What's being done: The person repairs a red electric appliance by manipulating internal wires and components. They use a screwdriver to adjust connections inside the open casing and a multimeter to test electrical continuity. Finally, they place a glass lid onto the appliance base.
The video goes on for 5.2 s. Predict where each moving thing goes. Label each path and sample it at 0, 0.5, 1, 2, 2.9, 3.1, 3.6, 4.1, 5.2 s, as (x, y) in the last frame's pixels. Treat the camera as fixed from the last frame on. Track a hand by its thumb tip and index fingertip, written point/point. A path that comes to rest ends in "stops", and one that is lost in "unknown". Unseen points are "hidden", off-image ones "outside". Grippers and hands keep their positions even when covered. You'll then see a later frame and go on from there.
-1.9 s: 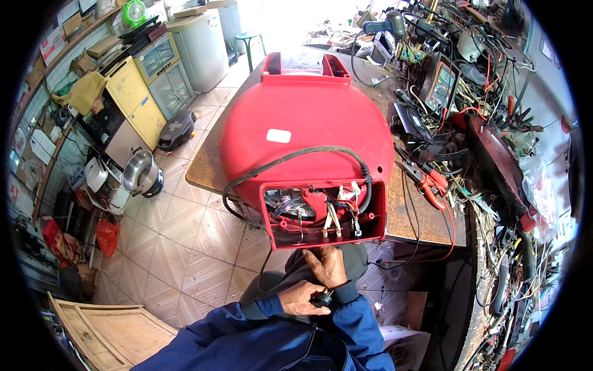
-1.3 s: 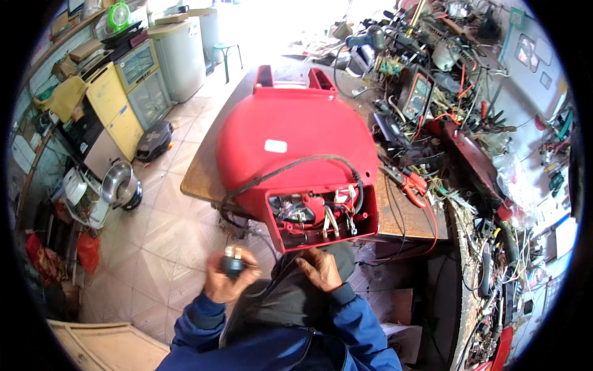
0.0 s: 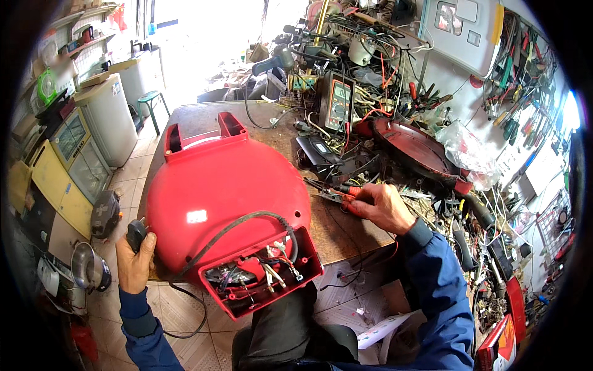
red-handled screwdriver: (343, 188) (343, 188) (343, 188) (343, 188) (343, 188) (350, 189) (349, 177) (320, 182) (289, 193)
left hand: (150, 231)/(150, 241) (150, 230)/(147, 234) (148, 232)/(145, 234) (148, 236)/(139, 217) (156, 233)/(152, 241) stops
right hand: (353, 204)/(354, 195) (331, 164)/(336, 159) (362, 176)/(368, 175) (372, 212)/(370, 207) (366, 198)/(367, 185) (368, 196)/(370, 185) (381, 143)/(374, 135) (330, 159)/(332, 150) (329, 116)/(333, 153)

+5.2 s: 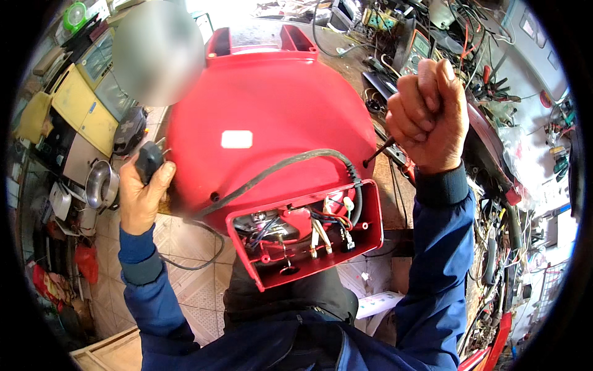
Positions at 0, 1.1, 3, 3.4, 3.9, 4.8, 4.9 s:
red-handled screwdriver: (394, 139) (401, 145) (408, 141) stops
left hand: (170, 162)/(165, 170) (176, 160)/(172, 167) (179, 164)/(176, 162) stops
right hand: (444, 59)/(435, 105) (441, 54)/(432, 94) (412, 132)/(408, 128) (418, 135)/(407, 131) (418, 133)/(407, 129) (419, 131)/(410, 122) (419, 131)/(410, 122)

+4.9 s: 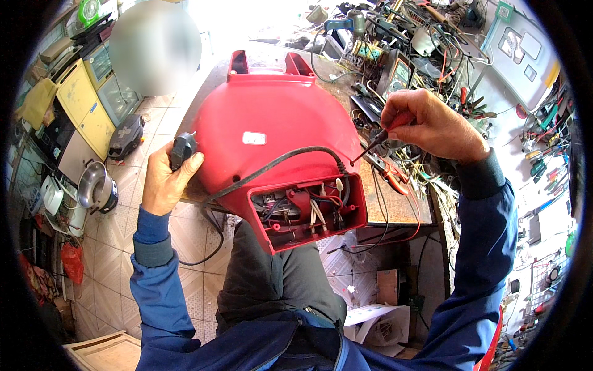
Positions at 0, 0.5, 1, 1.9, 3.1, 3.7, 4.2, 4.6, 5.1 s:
right hand: (393, 136)/(386, 129) (393, 136)/(386, 130) (389, 131)/(384, 120) (383, 132)/(386, 127) (389, 135)/(390, 126) (381, 124)/(388, 119) (383, 127)/(394, 124) (388, 131)/(398, 127) (380, 124)/(395, 124)

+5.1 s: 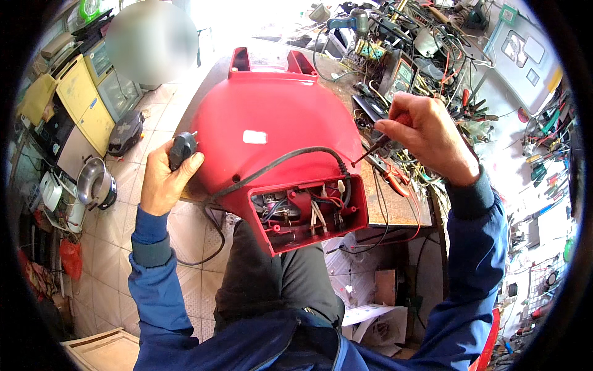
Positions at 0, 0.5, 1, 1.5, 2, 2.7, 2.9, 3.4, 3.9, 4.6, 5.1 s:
black power plug with cord: (183, 148) (185, 147) (179, 153) (176, 152) (173, 154) (175, 151) (166, 156) (178, 149) (167, 154) (176, 152) (173, 153)
left hand: (203, 154)/(196, 154) (204, 154)/(197, 155) (200, 157)/(192, 155) (195, 155)/(187, 155) (194, 156)/(189, 146) (195, 154)/(190, 143) (185, 160)/(182, 147) (199, 150)/(192, 148) (188, 156)/(184, 142) (197, 155)/(190, 144) (195, 156)/(189, 154)
right hand: (385, 126)/(400, 126) (385, 121)/(380, 116) (418, 90)/(402, 131) (418, 85)/(388, 112) (410, 77)/(395, 120) (420, 89)/(410, 125) (418, 85)/(407, 121) (426, 82)/(398, 110) (420, 81)/(396, 112) (423, 86)/(406, 128) (423, 90)/(404, 117)

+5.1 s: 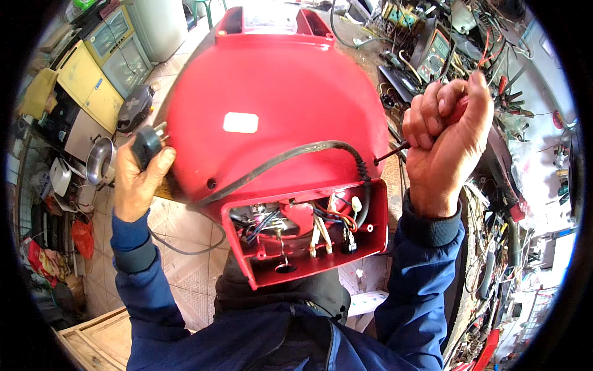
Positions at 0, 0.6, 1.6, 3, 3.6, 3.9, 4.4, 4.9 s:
black power plug with cord: (146, 147) (149, 145) (151, 143) (145, 141) (155, 144) (158, 141) (159, 135) (178, 258)
red-handled screwdriver: (422, 135) (421, 132) (423, 132) (421, 130) (413, 131) (408, 133) (435, 142) (416, 176)
left hand: (170, 148)/(168, 143) (172, 148)/(167, 143) (174, 147)/(171, 137) (166, 147)/(164, 141) (178, 146)/(172, 152) (179, 146)/(174, 149) (179, 141)/(178, 142) (201, 277)/(203, 263)
right hand: (481, 73)/(450, 106) (471, 65)/(457, 117) (482, 62)/(458, 118) (482, 61)/(442, 99) (458, 53)/(433, 108) (455, 55)/(430, 103) (421, 127)/(436, 127) (407, 192)/(420, 174)

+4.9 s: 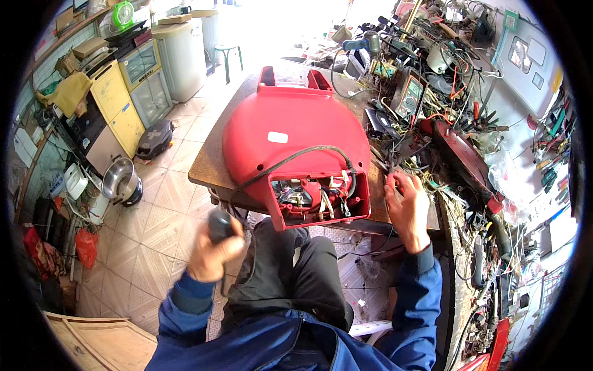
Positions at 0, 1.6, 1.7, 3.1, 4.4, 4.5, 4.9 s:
red electric cooker: (296, 148) (304, 152) (303, 150) (247, 140) (308, 98) (312, 100) (353, 118)
black power plug with cord: (220, 225) (368, 233) (369, 231) (321, 162) (355, 122) (356, 122) (381, 128)
left hand: (236, 239)/(237, 233) (234, 193)/(251, 186) (235, 194)/(253, 187) (157, 139)/(168, 133) (367, 84)/(331, 33) (377, 88)/(341, 34) (373, 177)/(384, 82)
right hand: (387, 192)/(395, 177) (352, 230)/(368, 200) (353, 231)/(368, 200) (305, 166)/(313, 151) (345, 116)/(332, 105) (347, 115)/(333, 106) (366, 124)/(353, 116)

